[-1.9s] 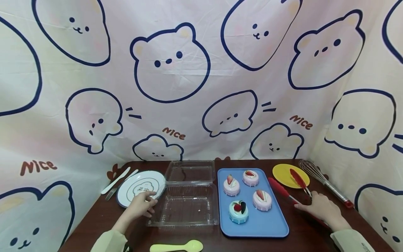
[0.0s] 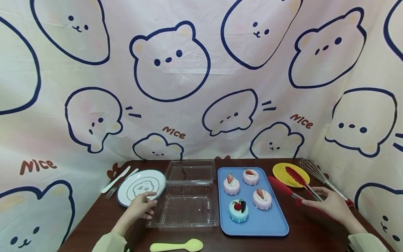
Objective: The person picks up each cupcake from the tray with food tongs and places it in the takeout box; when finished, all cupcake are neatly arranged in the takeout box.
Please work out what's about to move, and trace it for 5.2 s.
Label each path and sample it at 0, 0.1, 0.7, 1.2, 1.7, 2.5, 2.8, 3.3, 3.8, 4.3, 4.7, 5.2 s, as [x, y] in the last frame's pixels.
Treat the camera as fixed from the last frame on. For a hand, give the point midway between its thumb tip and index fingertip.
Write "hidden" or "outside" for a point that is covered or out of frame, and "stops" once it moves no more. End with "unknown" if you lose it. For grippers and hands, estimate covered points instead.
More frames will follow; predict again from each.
red food tongs: [303, 194] [303, 194] [298, 209] [295, 211] [295, 211] [294, 206] [280, 193] [236, 186] [206, 195] [199, 201] [196, 201] [193, 201]
pink cupcake with strawberry slice: [262, 200] [262, 200] [262, 200] [262, 200] [262, 199] [262, 192] [248, 180] [204, 174] [178, 189] [174, 199] stops
right hand: [307, 193] [307, 193] [299, 207] [296, 210] [295, 211] [295, 206] [281, 193] [236, 185] [206, 197] [199, 202] [197, 201] [194, 201]

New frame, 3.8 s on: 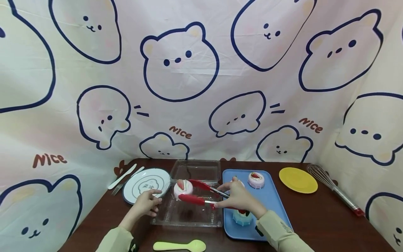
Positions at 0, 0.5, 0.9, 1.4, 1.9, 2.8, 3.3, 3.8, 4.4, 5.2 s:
red food tongs: [211, 197] [203, 202] [201, 202] [198, 201] [198, 202] [200, 202] [202, 199] [247, 193] [280, 218] [276, 225]
pink cupcake with strawberry slice: [183, 189] [179, 198] stops
right hand: [211, 198] [204, 203] [201, 202] [198, 202] [198, 203] [199, 202] [202, 200] [248, 194] [281, 218] [278, 225]

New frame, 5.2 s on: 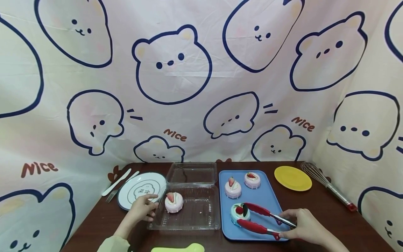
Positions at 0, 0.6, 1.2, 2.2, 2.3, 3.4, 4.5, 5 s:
red food tongs: [273, 224] [274, 225] [273, 221] [231, 202] [228, 202] [210, 208] [205, 210] [208, 205]
blue cupcake with cherry and cookie: [240, 214] [240, 214] [238, 208] [194, 196] [192, 198] [182, 216] [178, 218] [179, 220]
right hand: [275, 224] [275, 225] [275, 220] [232, 201] [229, 202] [210, 207] [204, 208] [208, 202]

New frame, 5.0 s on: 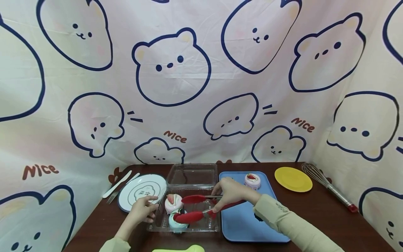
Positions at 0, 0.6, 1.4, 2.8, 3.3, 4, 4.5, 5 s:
red food tongs: [208, 206] [244, 183] [261, 196] [259, 198] [259, 199] [257, 195] [238, 194] [223, 199]
pink cupcake with strawberry slice: [233, 187] [233, 187] [233, 187] [232, 189] [232, 189] [230, 182] [209, 183] [193, 194]
right hand: [208, 203] [245, 182] [261, 195] [258, 198] [258, 198] [257, 195] [239, 195] [222, 200]

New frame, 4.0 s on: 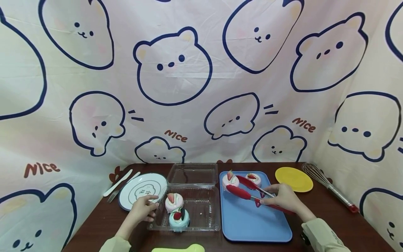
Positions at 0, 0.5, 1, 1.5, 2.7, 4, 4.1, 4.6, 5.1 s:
red food tongs: [258, 195] [238, 194] [223, 199] [218, 201] [215, 200] [216, 198] [216, 198] [221, 194] [253, 175]
pink cupcake with strawberry slice: [230, 181] [209, 183] [194, 193] [191, 198] [191, 202] stops
right hand: [257, 195] [240, 194] [223, 200] [217, 201] [214, 199] [215, 198] [215, 199] [219, 193] [254, 175]

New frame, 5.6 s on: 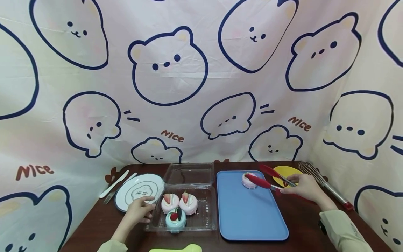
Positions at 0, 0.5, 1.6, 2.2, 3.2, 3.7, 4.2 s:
red food tongs: [279, 183] [275, 189] [272, 189] [272, 189] [257, 189] [238, 200] [229, 211]
pink cupcake with fruit topping: [249, 181] [249, 181] [249, 180] [250, 180] [228, 177] [205, 193] [197, 208]
right hand: [280, 185] [275, 191] [271, 191] [271, 192] [258, 192] [239, 202] [231, 211]

